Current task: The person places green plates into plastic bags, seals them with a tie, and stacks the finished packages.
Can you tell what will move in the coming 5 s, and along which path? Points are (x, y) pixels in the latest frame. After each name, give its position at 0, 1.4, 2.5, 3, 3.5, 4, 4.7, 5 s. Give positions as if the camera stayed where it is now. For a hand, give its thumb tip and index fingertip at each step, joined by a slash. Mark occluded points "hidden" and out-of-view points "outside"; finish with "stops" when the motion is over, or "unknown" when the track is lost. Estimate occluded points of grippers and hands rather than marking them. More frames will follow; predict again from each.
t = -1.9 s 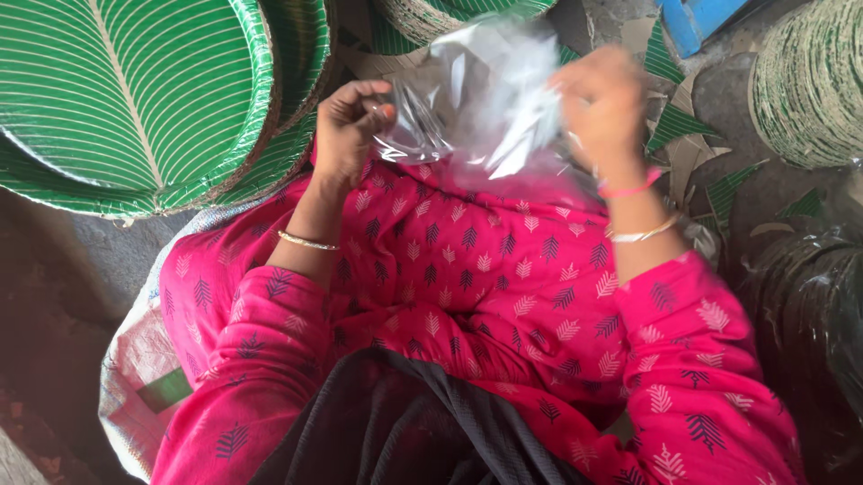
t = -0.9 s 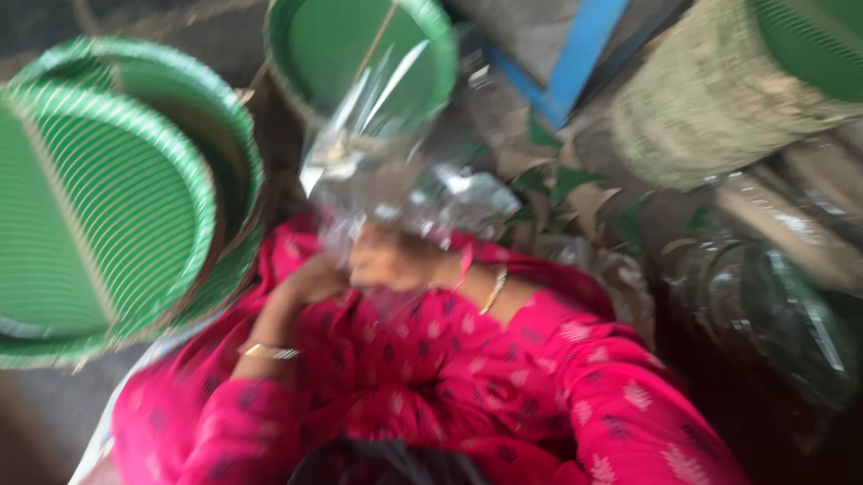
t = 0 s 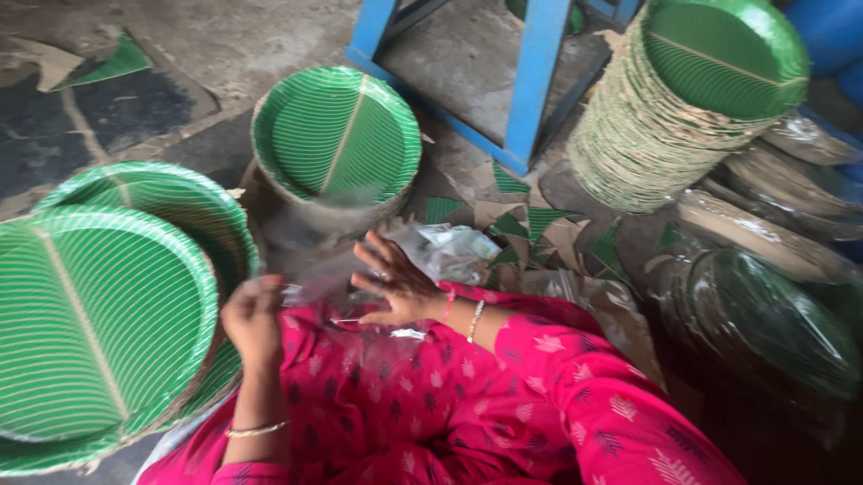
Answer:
clear plastic bag: (337, 263) (328, 237) (328, 232) (361, 306) (359, 279) (386, 267) (311, 293) (247, 279)
left hand: (272, 286)/(279, 282) (230, 269)/(242, 258) (319, 275)/(314, 262) (344, 308)/(356, 289) (294, 282)/(288, 282) (304, 298)/(302, 297) (200, 292)/(221, 290) (137, 312)/(203, 281)
right hand: (361, 320)/(348, 272) (545, 284)/(536, 275) (584, 213)/(577, 213) (367, 274)/(358, 261) (431, 217)/(428, 212) (462, 188)/(458, 184) (417, 278)/(414, 271) (409, 315)/(396, 300)

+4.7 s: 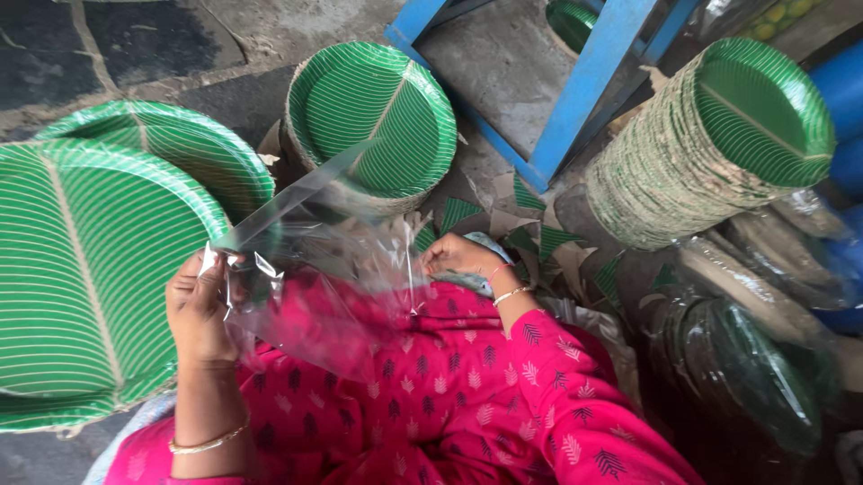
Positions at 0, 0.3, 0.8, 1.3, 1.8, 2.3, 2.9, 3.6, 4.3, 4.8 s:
clear plastic bag: (324, 276) (265, 253) (316, 239) (369, 270) (399, 237) (389, 247) (388, 249) (483, 201) (440, 237) (418, 250)
left hand: (217, 261)/(238, 261) (144, 271)/(218, 248) (346, 308)/(354, 285) (369, 312)/(376, 303) (363, 295)/(379, 295) (342, 272)/(351, 280) (310, 248)/(330, 250) (286, 254)/(330, 229) (399, 279)/(402, 266) (392, 278)/(391, 287)
right hand: (429, 276)/(424, 268) (416, 312)/(403, 295) (383, 322)/(376, 274) (389, 292)/(370, 276) (513, 188)/(477, 179) (482, 223)/(462, 227) (485, 206)/(484, 182) (572, 173)/(588, 158) (410, 266)/(415, 212) (406, 269)/(402, 229)

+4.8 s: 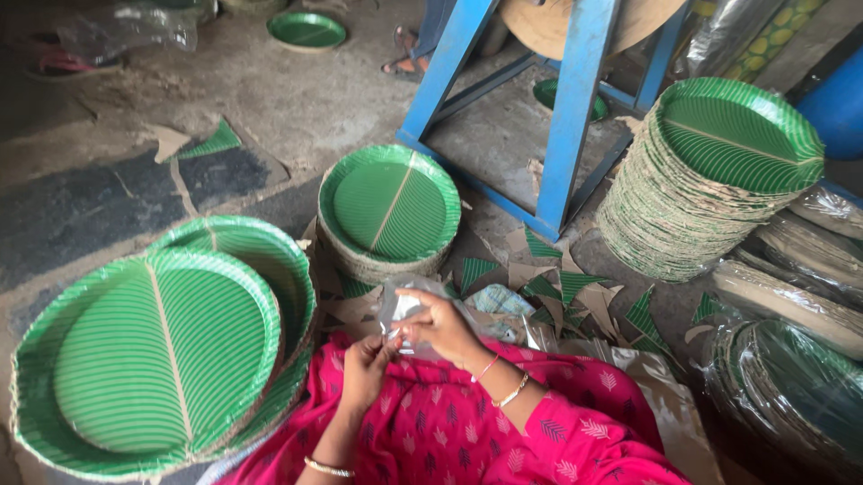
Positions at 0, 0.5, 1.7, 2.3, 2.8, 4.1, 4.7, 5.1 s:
clear plastic bag: (418, 313) (404, 300) (448, 275) (464, 273) (564, 285) (353, 273) (361, 285) (384, 267)
green leaf-print plate: hidden hidden hidden hidden hidden (566, 290) (567, 278) (506, 194)
left hand: (398, 342)/(399, 351) (419, 351)/(390, 327) (356, 327)/(357, 321) (335, 321)/(331, 320) (427, 376)/(432, 371) (237, 330)/(251, 329) (216, 334)/(226, 335) (226, 341)/(229, 352)
right hand: (406, 331)/(400, 295) (398, 327)/(414, 300) (521, 236)/(537, 233) (537, 241)/(548, 236) (427, 325)/(435, 323) (573, 245)/(575, 244) (519, 294)/(521, 290) (535, 231)/(533, 221)

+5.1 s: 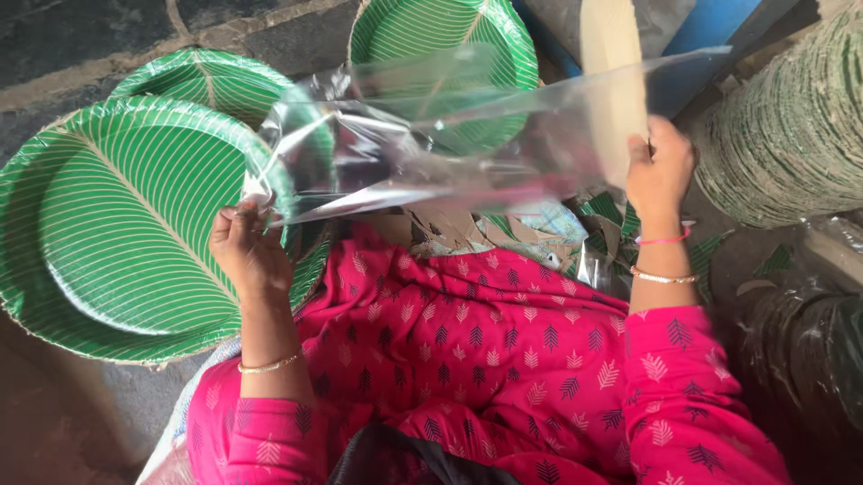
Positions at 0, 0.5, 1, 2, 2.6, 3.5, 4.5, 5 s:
clear plastic bag: (431, 148) (400, 151) (388, 219) (440, 257) (439, 257) (445, 293) (399, 236) (406, 218)
green leaf-print plate: (614, 81) (595, 82) (569, 69) (413, 146) (416, 147) (386, 172) (491, 227) (534, 262)
green leaf-print plate: hidden hidden hidden (438, 39) (426, 29) (469, 151) (495, 259) (532, 289)
brown paper scrap: hidden hidden hidden (379, 25) (373, 13) (410, 141) (541, 278) (607, 166)
left hand: (241, 205)/(245, 218) (249, 218)/(228, 217) (242, 223)/(232, 217) (392, 200)/(410, 202) (403, 215)/(406, 214) (411, 241)/(412, 217) (430, 274)/(435, 239) (416, 279)/(436, 247)
right hand: (633, 141)/(636, 127) (614, 145)/(620, 132) (601, 154)/(602, 140) (472, 225)/(456, 216) (463, 74)/(450, 57) (530, 209)/(534, 177) (550, 211)/(551, 207) (626, 187)/(636, 154)

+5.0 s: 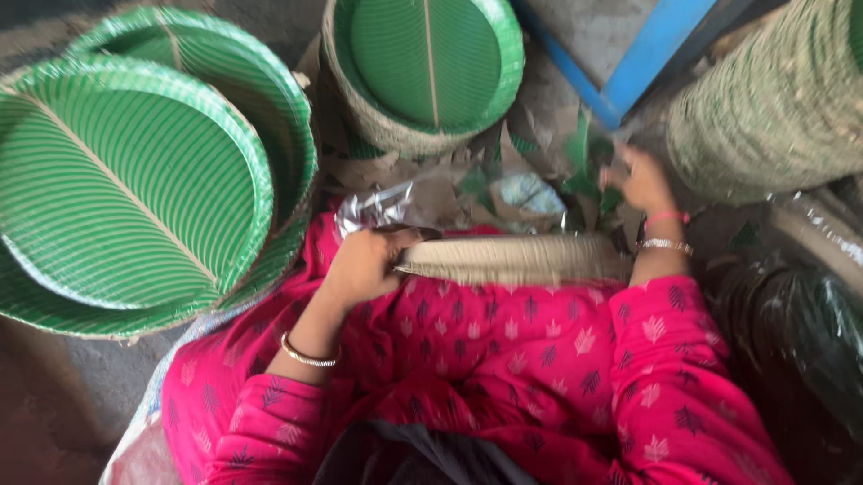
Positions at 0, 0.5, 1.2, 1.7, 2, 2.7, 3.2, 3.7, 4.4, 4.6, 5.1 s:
clear plastic bag: (391, 205) (397, 207) (390, 200) (366, 291) (386, 315) (404, 319) (392, 307) (407, 285) (423, 280) (431, 275) (435, 259)
green leaf-print plate: (519, 251) (489, 269) (491, 256) (465, 217) (450, 195) (418, 146) hidden hidden hidden hidden hidden
green leaf-print plate: (519, 276) (490, 306) (491, 277) (487, 205) (474, 301) (428, 149) hidden hidden hidden hidden hidden
green leaf-print plate: (427, 47) (427, 47) (482, 86) (663, 47) (480, 160) (466, 184) (470, 182) (492, 121) (157, 201) (133, 194) (140, 205)
left hand: (400, 267)/(421, 235) (377, 265)/(419, 240) (394, 250)/(409, 227) (378, 216)/(387, 216) (355, 209)/(380, 211) (409, 234)/(384, 191) (396, 225)/(392, 182) (363, 201)/(390, 196) (422, 220)/(424, 206) (420, 209)/(423, 196) (430, 204)/(434, 202)
right hand: (604, 181)/(614, 149) (483, 162)/(469, 135) (532, 111)/(527, 110) (784, 66)/(781, 46) (610, 238)/(599, 194) (528, 153)/(529, 136) (553, 147)/(554, 125) (580, 100)/(587, 70) (267, 156)/(283, 111) (265, 163)/(273, 157) (266, 143)/(269, 132)

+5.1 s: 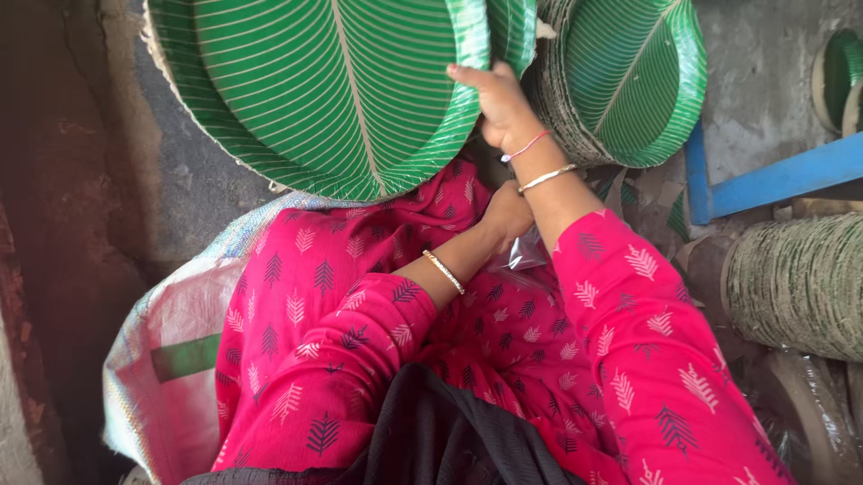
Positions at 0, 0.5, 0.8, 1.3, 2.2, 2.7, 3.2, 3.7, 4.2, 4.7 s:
clear plastic bag: (526, 249) (546, 250) (535, 237) (571, 244) (665, 254) (677, 266) (626, 241) (602, 239) (626, 213) (618, 227)
left hand: (552, 198)/(551, 197) (535, 184)/(546, 181) (527, 164)/(540, 148) (546, 235)/(572, 186) (535, 282)/(552, 268) (512, 232)/(521, 223) (522, 187)/(531, 197) (510, 226)/(514, 220) (517, 226)/(543, 168) (525, 208)/(534, 193)
right hand: (453, 67)/(451, 57) (556, 153)/(573, 98) (578, 256)/(603, 198) (590, 272)/(647, 211) (734, 273)/(760, 296) outside (790, 243)/(793, 238) (750, 237)/(751, 235) (771, 241)/(773, 239) (784, 241)/(787, 234)

